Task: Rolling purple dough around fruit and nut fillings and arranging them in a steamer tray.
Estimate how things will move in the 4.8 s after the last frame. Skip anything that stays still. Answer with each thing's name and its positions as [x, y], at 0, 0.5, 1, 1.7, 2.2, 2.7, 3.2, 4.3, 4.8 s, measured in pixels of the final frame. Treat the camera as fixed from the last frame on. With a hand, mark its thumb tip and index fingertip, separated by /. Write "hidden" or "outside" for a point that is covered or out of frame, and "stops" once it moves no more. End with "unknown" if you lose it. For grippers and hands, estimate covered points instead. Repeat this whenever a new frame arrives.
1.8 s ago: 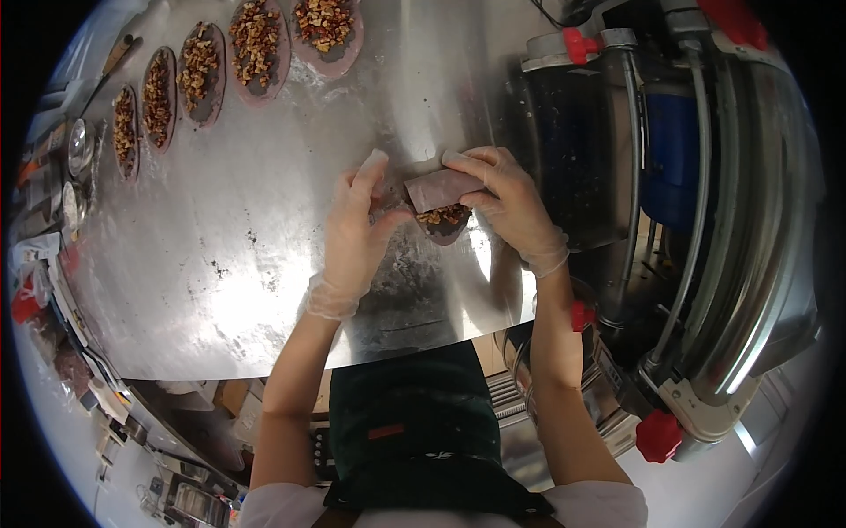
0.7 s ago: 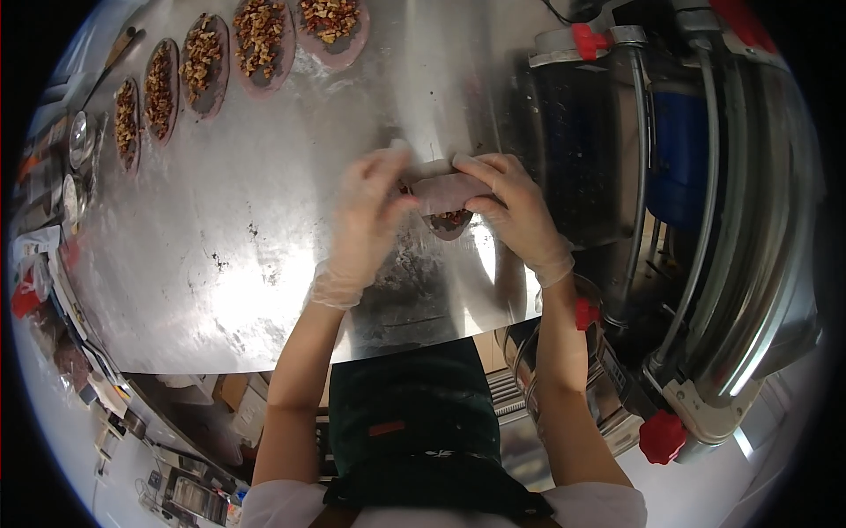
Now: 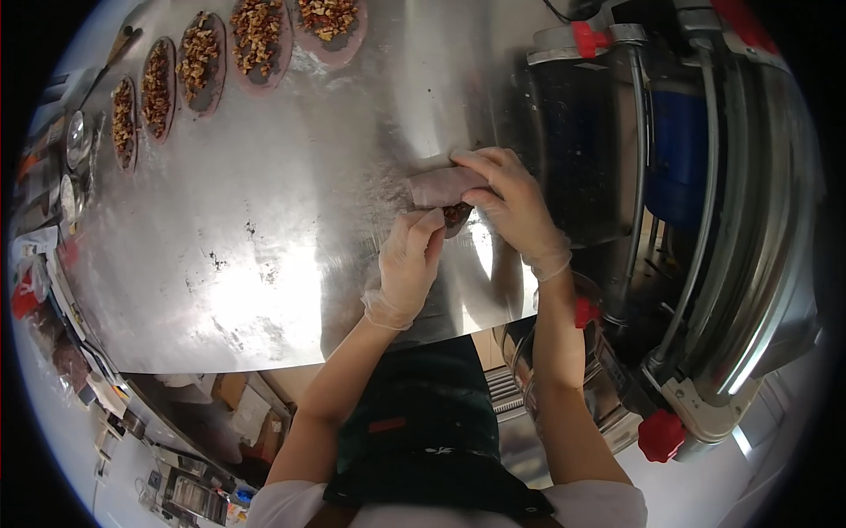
purple dough roll with fruit and nut filling: [446, 190] [453, 197] [461, 206] [462, 200] [458, 202] [454, 217] [448, 231] stops
left hand: [440, 232]/[439, 218] [442, 216]/[441, 167] [451, 232]/[449, 182] [446, 218]/[441, 172] [448, 219]/[443, 171] [452, 237]/[450, 191] [457, 253]/[447, 195] [424, 231]/[424, 216] [432, 233]/[428, 213]
right hand: [467, 198]/[458, 156] [465, 212]/[461, 165] [486, 221]/[490, 171] [473, 227]/[480, 215] [479, 222]/[487, 207] [471, 232]/[462, 188] [469, 247]/[461, 200] [462, 260]/[445, 197] [465, 260]/[449, 197]

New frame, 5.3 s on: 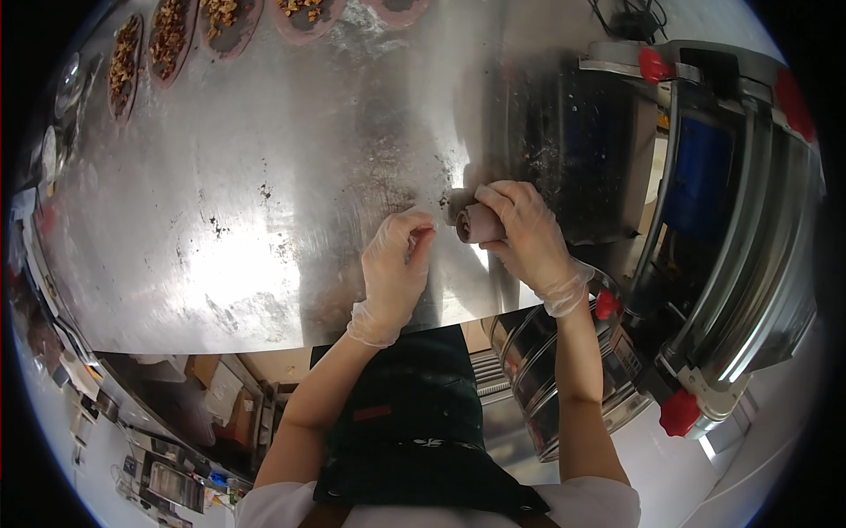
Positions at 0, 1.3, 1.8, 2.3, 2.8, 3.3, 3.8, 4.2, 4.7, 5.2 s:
purple dough roll with fruit and nut filling: [485, 223] [534, 376] [606, 457] [581, 401] [573, 390] [587, 410] stops
left hand: [429, 233]/[427, 220] [493, 349]/[497, 307] [591, 433]/[596, 412] [573, 384]/[569, 368] [564, 371]/[571, 355] [577, 383]/[595, 368] [616, 387]/[633, 374] [619, 389]/[636, 374] [614, 388]/[628, 375] [611, 385]/[623, 371]
right hand: [490, 246]/[479, 191] [507, 350]/[518, 313] [587, 433]/[594, 412] [561, 377]/[558, 365] [551, 368]/[546, 359] [597, 357]/[605, 351] [595, 348]/[596, 341] [594, 353]/[600, 340] [598, 354]/[600, 346] [599, 379]/[607, 374]

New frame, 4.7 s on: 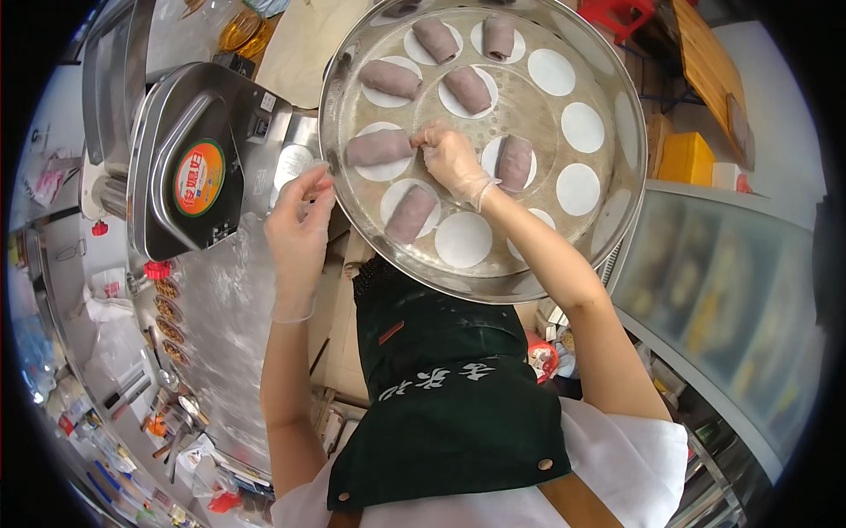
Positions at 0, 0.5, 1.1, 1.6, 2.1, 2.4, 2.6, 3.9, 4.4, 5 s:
purple dough roll with fruit and nut filling: [411, 214] [411, 214] [403, 217] [400, 217] [346, 254] [346, 254] [346, 254] hidden hidden hidden
purple dough roll with fruit and nut filling: [167, 288] [167, 288] [167, 288] [167, 288] [167, 288] [167, 288] [167, 288] [167, 288] [157, 266] [158, 265]
left hand: [329, 195]/[324, 169] [309, 207]/[305, 185] [290, 255]/[285, 237] [294, 263]/[288, 246] [331, 275]/[325, 265] [285, 321]/[283, 314] [270, 337]/[268, 330] [155, 267]/[152, 263] [156, 253]/[156, 251] [160, 253]/[156, 251]
right hand: [430, 144]/[414, 143] [442, 158]/[422, 150] [424, 228]/[398, 214] [447, 222]/[421, 208] [463, 184]/[444, 170] [291, 274]/[283, 255] [270, 250]/[267, 225] [157, 230]/[156, 228] [157, 245]/[157, 242] [157, 246]/[159, 243]

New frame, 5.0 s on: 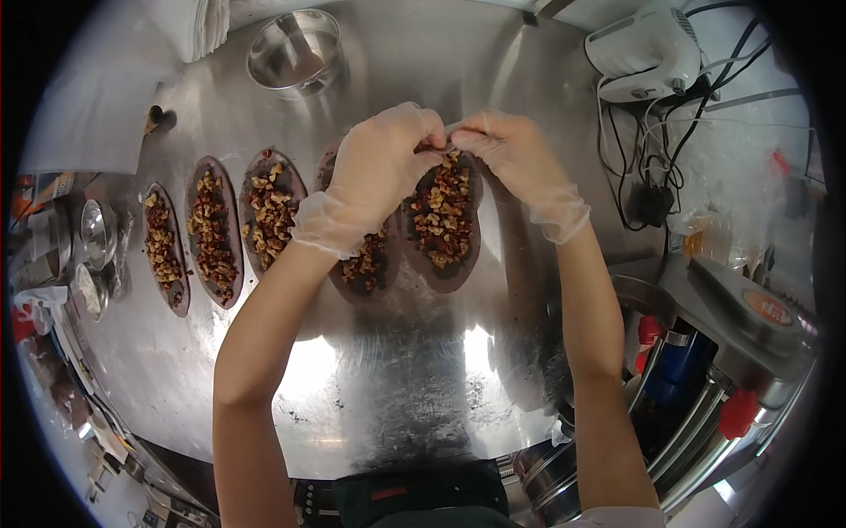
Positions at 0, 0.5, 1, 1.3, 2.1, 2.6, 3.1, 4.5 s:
purple dough roll with fruit and nut filling: [443, 211] [442, 214] [443, 221] [446, 219] [449, 222] [453, 227] [455, 228] [454, 242]
left hand: [436, 156]/[438, 137] [426, 172]/[430, 150] [430, 183]/[436, 152] [435, 187]/[443, 161] [430, 209]/[448, 165] [448, 220]/[447, 179] [443, 218]/[450, 184] [434, 239]/[436, 195]
right hand: [456, 149]/[451, 138] [451, 170]/[450, 150] [458, 187]/[453, 165] [491, 182]/[490, 171] [477, 206]/[465, 187] [472, 227]/[461, 185] [489, 231]/[493, 209] [463, 239]/[456, 198]

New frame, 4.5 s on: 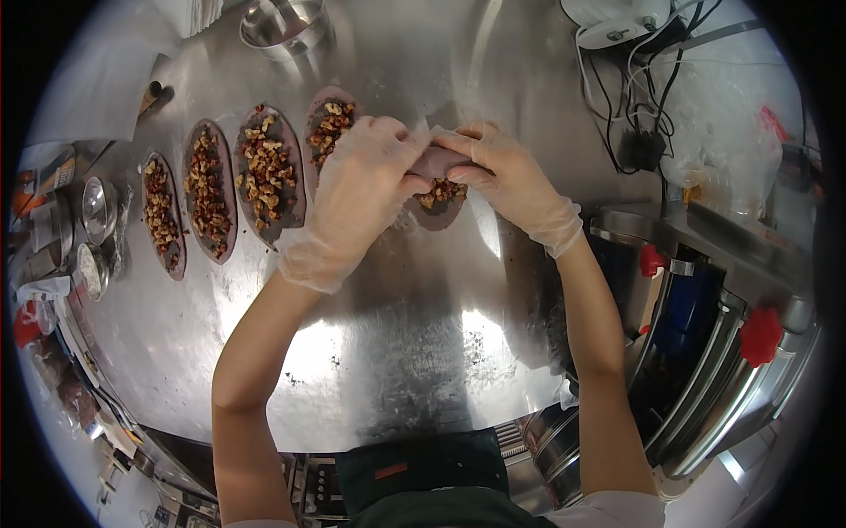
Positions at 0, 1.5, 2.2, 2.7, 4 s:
purple dough roll with fruit and nut filling: [439, 172] [446, 174] [443, 191] [445, 203] [441, 233]
left hand: [423, 179]/[422, 135] [422, 208]/[441, 139] [427, 211]/[451, 162] [434, 230]/[436, 165] [406, 294]/[356, 240]
right hand: [453, 180]/[443, 139] [463, 201]/[442, 139] [453, 212]/[438, 161] [454, 230]/[440, 175] [452, 255]/[437, 197]

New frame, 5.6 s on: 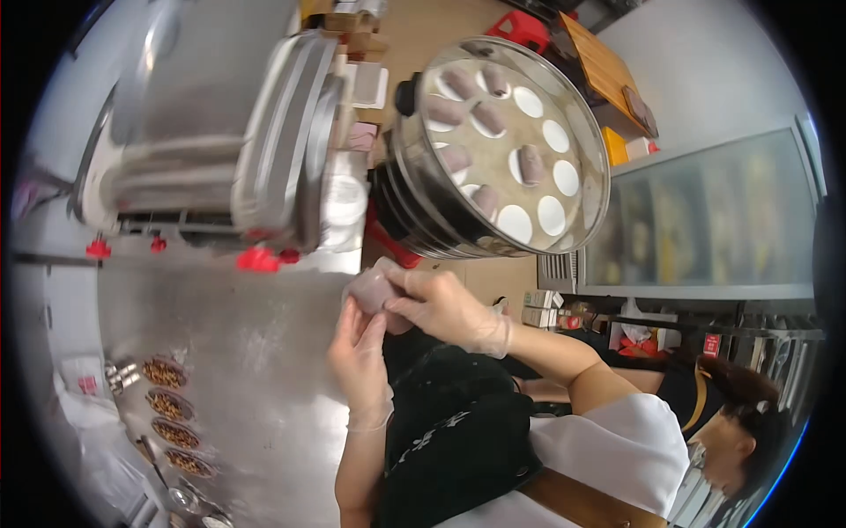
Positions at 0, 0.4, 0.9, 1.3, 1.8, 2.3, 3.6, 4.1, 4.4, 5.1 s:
purple dough roll with fruit and nut filling: [378, 296] [534, 193] [525, 106] [518, 105] [523, 108] hidden hidden hidden hidden hidden
left hand: [381, 316]/[355, 290] [530, 200]/[515, 183] [525, 108]/[519, 98] [510, 104]/[505, 96] [507, 86]/[509, 66] [308, 382]/[310, 370] [286, 454]/[276, 461] [299, 455]/[288, 457] [294, 457]/[282, 456] [271, 446]/[258, 445]
right hand: [393, 304]/[386, 266] [543, 195]/[540, 177] [530, 112]/[526, 109] [523, 112]/[522, 107] [538, 112]/[528, 94] [494, 167]/[482, 161] [180, 297]/[172, 298] [187, 324]/[182, 325] [180, 320]/[176, 321] [180, 346]/[175, 346]

